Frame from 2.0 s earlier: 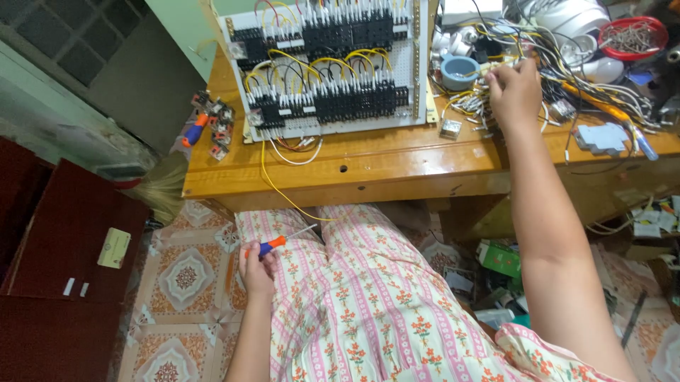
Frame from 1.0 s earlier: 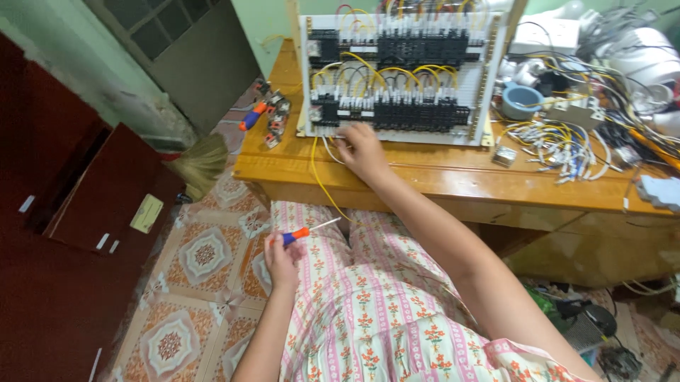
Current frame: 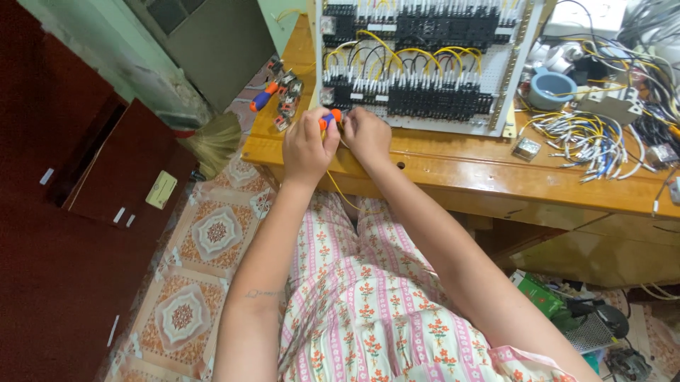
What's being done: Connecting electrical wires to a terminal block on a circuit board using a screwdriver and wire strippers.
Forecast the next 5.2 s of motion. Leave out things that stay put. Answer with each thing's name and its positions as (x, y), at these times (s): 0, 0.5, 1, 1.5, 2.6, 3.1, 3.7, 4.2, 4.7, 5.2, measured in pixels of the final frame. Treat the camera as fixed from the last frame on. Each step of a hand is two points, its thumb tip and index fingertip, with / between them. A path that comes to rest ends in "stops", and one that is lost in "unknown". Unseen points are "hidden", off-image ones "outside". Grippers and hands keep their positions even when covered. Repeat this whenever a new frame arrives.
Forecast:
orange and blue screwdriver: (333, 117) (330, 121) (327, 123) (328, 124) (324, 131) (314, 223) (329, 225) (329, 225) (303, 145) (323, 120)
short black jumper wire: hidden hidden hidden hidden (355, 132) (413, 104) (595, 88) hidden hidden hidden
left hand: (334, 122)/(327, 113) (328, 131)/(324, 121) (323, 141)/(324, 133) (324, 141)/(326, 132) (321, 137)/(315, 126) (292, 219)/(303, 220) (309, 222)/(316, 224) (307, 223)/(314, 224) (285, 153)/(282, 148) (320, 124)/(318, 119)
right hand: (344, 120)/(348, 120) (343, 122)/(349, 122) (344, 122)/(348, 123) (345, 121)/(350, 122) (351, 133)/(354, 135) (411, 113)/(408, 109) (614, 93)/(599, 89) (584, 102)/(583, 96) (346, 134)/(342, 126) (339, 122)/(343, 122)

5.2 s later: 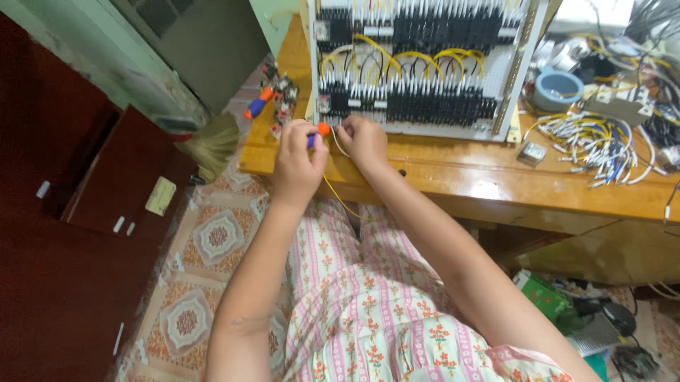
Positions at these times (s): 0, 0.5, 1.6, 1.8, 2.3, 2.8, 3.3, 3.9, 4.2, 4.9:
orange and blue screwdriver: (321, 132) (321, 127) (321, 126) (322, 127) (320, 129) (321, 129) (316, 132) (317, 132) (320, 131) (304, 150)
short red jumper wire: (339, 128) (338, 124) (340, 126) (347, 127) (594, 84) hidden hidden hidden hidden hidden
left hand: (318, 136)/(316, 131) (323, 125)/(316, 123) (322, 132)/(308, 105) (323, 133)/(309, 108) (318, 135)/(307, 117) (319, 140)/(309, 117) (317, 137)/(314, 124) (318, 137)/(315, 127) (320, 139)/(315, 120) (295, 159)/(288, 145)
right hand: (338, 129)/(342, 128) (337, 130)/(341, 131) (338, 134)/(344, 137) (349, 135)/(354, 136) (601, 87)/(591, 87) (592, 96)/(601, 86) (351, 142)/(355, 137) (340, 131)/(342, 129) (339, 134)/(343, 133) (347, 140)/(349, 141)

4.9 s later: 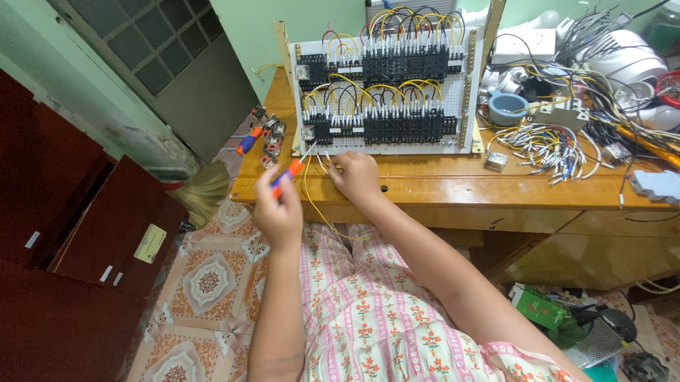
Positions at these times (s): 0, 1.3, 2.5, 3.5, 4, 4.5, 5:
orange and blue screwdriver: (292, 170) (316, 245) (307, 156) (307, 155) (297, 148) stops
short yellow jumper wire: (336, 167) (538, 109) hidden hidden hidden hidden hidden
left hand: (284, 179)/(278, 167) (293, 247)/(300, 244) (309, 160)/(309, 150) (310, 170)/(312, 157) (302, 144)/(288, 142) (303, 151)/(285, 136) (296, 151)/(280, 136)
right hand: (332, 165)/(333, 165) (520, 106)/(530, 96) (322, 156)/(322, 155) (317, 160)/(323, 158) (317, 159)/(322, 157) (318, 163)/(321, 160) (347, 166)/(348, 167)

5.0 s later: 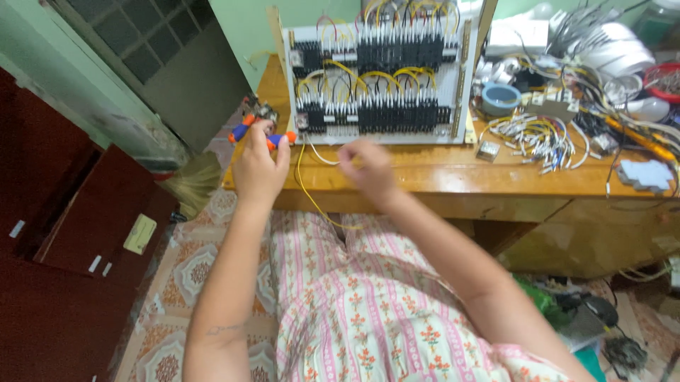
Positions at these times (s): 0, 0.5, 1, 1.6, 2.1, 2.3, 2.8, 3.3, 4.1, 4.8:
orange and blue screwdriver: (286, 139) (288, 136) (289, 140) (291, 140) (288, 143) (286, 141) (291, 143) (286, 222) (282, 198) (276, 144)
long yellow wire: (308, 196) (308, 196) (308, 196) (308, 196) (308, 196) (308, 196) (308, 196) (308, 196) (308, 196) (323, 204)
white jumper wire: (327, 162) (327, 162) (327, 162) (317, 156) (319, 160) (319, 158) (321, 164) (451, 145) hidden hidden
left hand: (287, 139)/(272, 124) (286, 138)/(272, 123) (291, 147)/(284, 139) (292, 147)/(289, 134) (287, 150)/(277, 127) (284, 139)/(269, 127) (291, 150)/(289, 135) (270, 237)/(264, 232) (269, 209)/(264, 203) (271, 148)/(262, 139)
right hand: (340, 155)/(340, 155) (555, 103)/(553, 108) (371, 149)/(374, 145) (323, 165)/(320, 157) (323, 165)/(323, 162) (321, 164)/(320, 161) (321, 171)/(324, 166) (446, 102)/(440, 97) (416, 129)/(409, 118) (300, 158)/(308, 155)

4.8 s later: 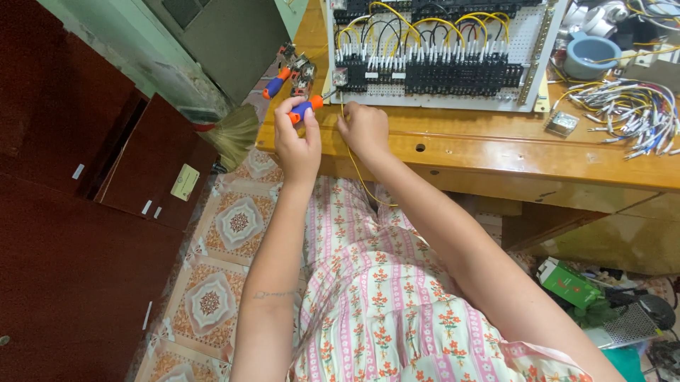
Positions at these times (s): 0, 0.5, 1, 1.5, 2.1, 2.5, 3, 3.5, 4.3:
orange and blue screwdriver: (312, 104) (320, 101) (316, 90) (317, 99) (358, 228) (361, 231) (364, 228) (365, 227) (363, 222)
long yellow wire: (358, 173) (356, 170) (356, 168) (362, 183) (528, 157) (523, 196) (491, 220) (477, 231) hidden
left hand: (306, 109)/(298, 98) (325, 94)/(310, 88) (319, 92)/(290, 61) (320, 96)/(295, 68) (343, 226)/(345, 215) (348, 227)/(350, 212) (349, 226)/(351, 212) (350, 224)/(351, 210) (349, 220)/(347, 207)
right hand: (338, 119)/(347, 116) (335, 123)/(347, 122) (335, 125)/(345, 125) (344, 144)/(351, 144) (536, 79)/(526, 93) (571, 153)/(557, 138) (432, 210)/(438, 193) (425, 218)/(427, 207) (587, 61)/outside

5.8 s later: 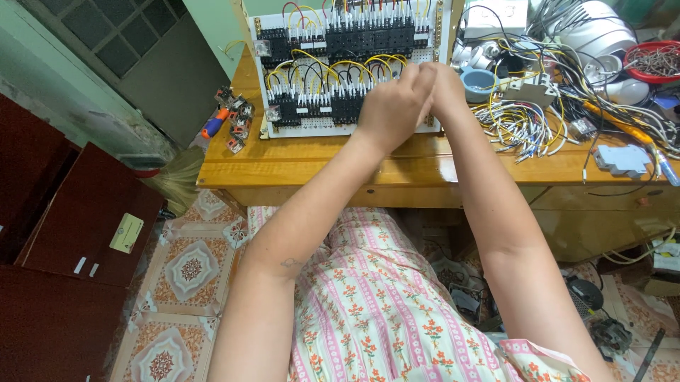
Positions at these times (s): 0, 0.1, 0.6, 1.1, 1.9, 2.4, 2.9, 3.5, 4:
orange and blue screwdriver: hidden hidden hidden hidden (407, 84) hidden hidden hidden (392, 82)
left hand: (432, 94)/(426, 69) (433, 89)/(426, 60) (432, 104)/(429, 72) (423, 104)/(433, 75) (407, 96)/(404, 85) (418, 96)/(418, 73) (430, 100)/(413, 63) (422, 93)/(417, 69) (401, 87)/(393, 77)
right hand: (421, 79)/(417, 87) (423, 82)/(423, 90) (420, 81)/(413, 81) (412, 60)/(415, 65) (406, 79)/(408, 74) (411, 74)/(407, 75) (411, 79)/(412, 81) (404, 58)/(408, 63) (404, 76)/(414, 69)

